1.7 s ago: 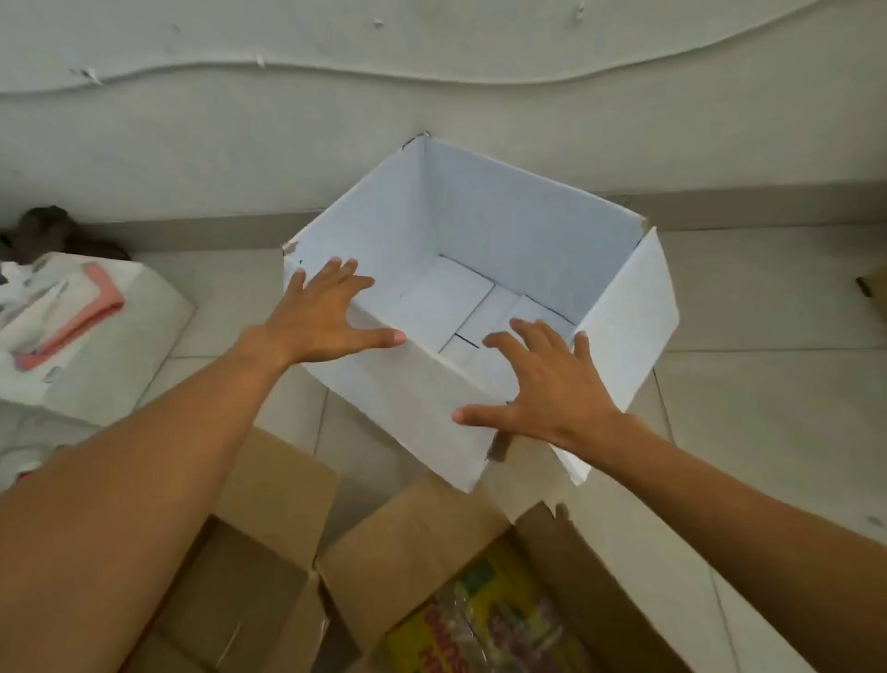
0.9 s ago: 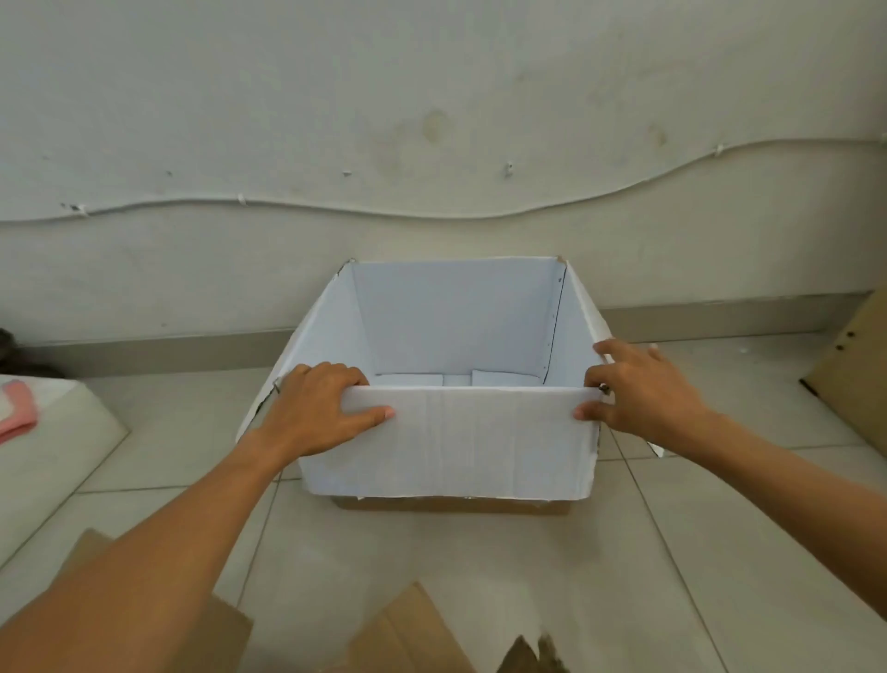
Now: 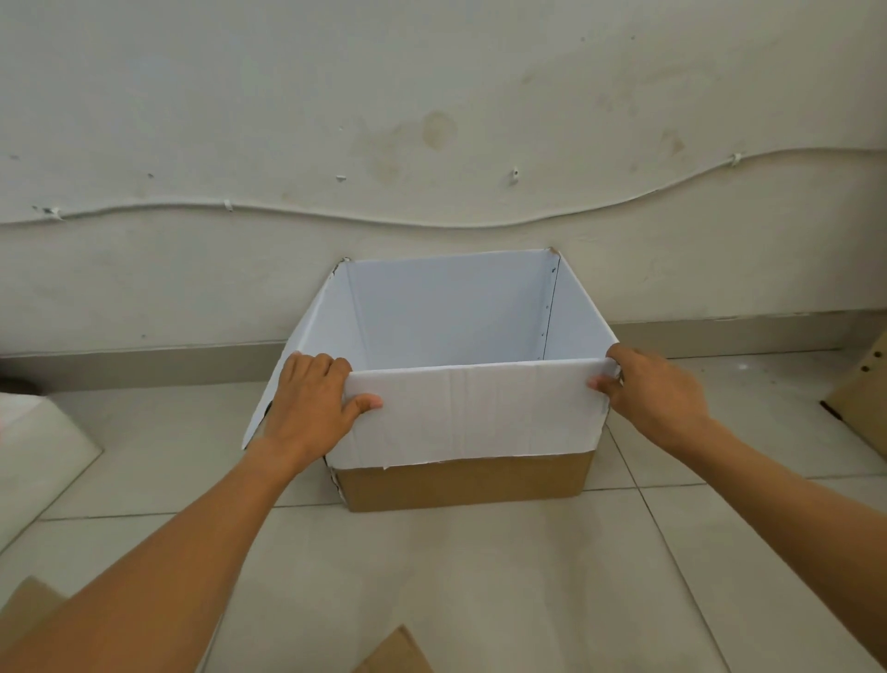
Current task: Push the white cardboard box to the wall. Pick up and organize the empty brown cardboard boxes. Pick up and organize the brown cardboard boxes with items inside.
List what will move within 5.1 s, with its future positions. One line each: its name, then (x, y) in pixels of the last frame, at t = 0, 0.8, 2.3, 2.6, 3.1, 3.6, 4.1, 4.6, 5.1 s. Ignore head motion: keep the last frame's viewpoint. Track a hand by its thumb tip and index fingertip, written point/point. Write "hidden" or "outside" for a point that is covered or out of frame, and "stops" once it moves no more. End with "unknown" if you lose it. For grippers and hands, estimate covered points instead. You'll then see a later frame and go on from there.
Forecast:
large white cardboard box: (457, 375) (453, 445) stops
empty plain brown cardboard box: (28, 611) (28, 611) outside outside outside outside outside stops
small brown box with yellow printed interior: (396, 655) (396, 655) (396, 655) (396, 655) (396, 655) (396, 655) (396, 655) (396, 655) outside
left hand: (376, 395)/(341, 382) (205, 447)/(175, 400) outside outside outside outside outside outside outside
right hand: (597, 372)/(617, 369) (279, 523)/(287, 440) outside outside outside outside outside unknown

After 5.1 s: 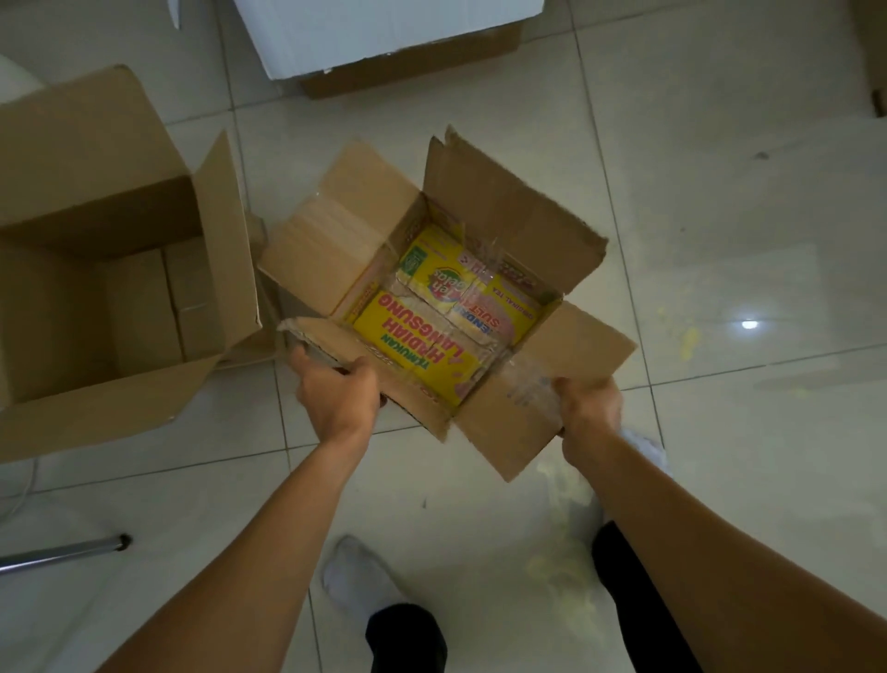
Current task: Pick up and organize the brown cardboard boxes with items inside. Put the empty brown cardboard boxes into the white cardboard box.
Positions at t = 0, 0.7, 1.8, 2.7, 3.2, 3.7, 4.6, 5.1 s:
empty plain brown cardboard box: (111, 284) (111, 284) (111, 284) (111, 284) (128, 286) (98, 270) outside outside
small brown box with yellow printed interior: (446, 308) (501, 265) (483, 271) (492, 260) stops
left hand: (362, 362)/(323, 335) (335, 337)/(357, 377) (354, 338)/(326, 329) (16, 346)/(6, 371) outside outside unknown
right hand: (560, 382)/(569, 370) (623, 260)/(634, 255) (621, 252)/(662, 198) (216, 289)/(260, 263) (198, 268)/(240, 250) (139, 227)/(157, 236) unknown

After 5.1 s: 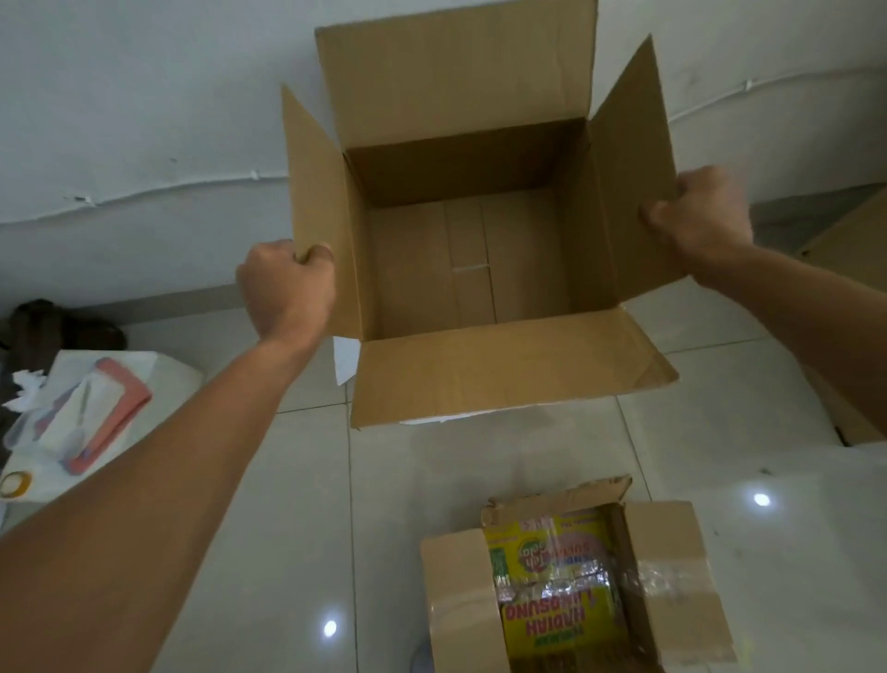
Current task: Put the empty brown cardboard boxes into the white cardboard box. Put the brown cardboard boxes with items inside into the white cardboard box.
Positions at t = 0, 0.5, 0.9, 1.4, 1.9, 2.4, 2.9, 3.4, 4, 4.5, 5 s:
empty plain brown cardboard box: (478, 229) (486, 256) (482, 278) (471, 277) stops
small brown box with yellow printed interior: (568, 583) (568, 583) (568, 583) (568, 583) (568, 583) (568, 583) (568, 583) (564, 581) (570, 588) (605, 561) (602, 349)
left hand: (320, 247)/(309, 280) (364, 259)/(352, 281) (382, 283)/(374, 295) (382, 295)/(369, 305) (393, 299)/(374, 308) (379, 315)/(357, 305) (442, 511)/(413, 498) (496, 642)/(443, 616) (487, 616)/(483, 621) (506, 603)/(497, 642) (456, 377)/(453, 415)
right hand: (645, 203)/(646, 208) (614, 223)/(619, 228) (588, 253)/(595, 258) (564, 269)/(574, 276) (566, 272)/(573, 274) (588, 297)/(593, 269) (633, 464)/(634, 436) (672, 603)/(677, 566) (686, 603)/(686, 592) (770, 575)/(763, 581) (831, 342)/(805, 348)

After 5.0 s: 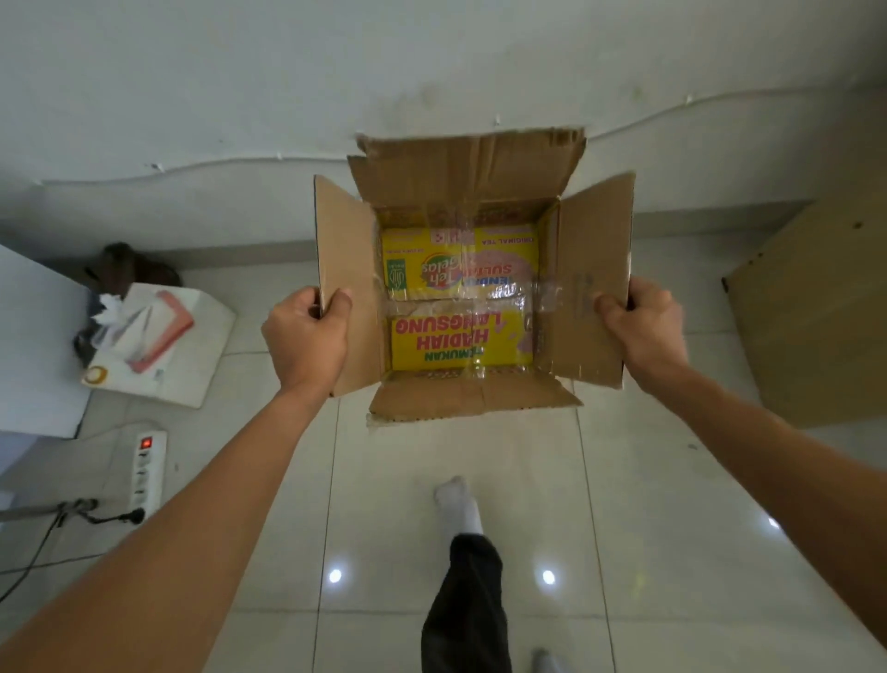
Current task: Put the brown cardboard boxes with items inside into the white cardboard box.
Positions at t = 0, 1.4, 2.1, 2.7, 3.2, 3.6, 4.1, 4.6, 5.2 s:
large white cardboard box: (460, 309) (460, 309) (460, 309) (460, 309) (460, 309) (460, 309) (458, 288) (532, 311) (648, 314)
empty plain brown cardboard box: (450, 252) (450, 252) (450, 252) (450, 252) (450, 252) (450, 252) (452, 251) (543, 276) (681, 282)
small brown box with yellow printed interior: (464, 289) (448, 266) (446, 276) (445, 269) (444, 268) (446, 266) (450, 268) (542, 294) (679, 305)
left hand: (344, 285)/(342, 308) (392, 250)/(391, 261) (419, 284)/(413, 263) (461, 288)/(439, 281) (432, 274)/(416, 260) (381, 276)/(348, 239) (378, 278)/(370, 276) (474, 306)/(465, 305) (612, 313)/(604, 311)
right hand: (598, 292)/(596, 298) (500, 254)/(501, 259) (491, 281)/(480, 262) (449, 237)/(448, 230) (471, 264)/(474, 251) (524, 274)/(520, 247) (538, 279)/(545, 277) (647, 308)/(652, 305) (797, 330)/(824, 290)

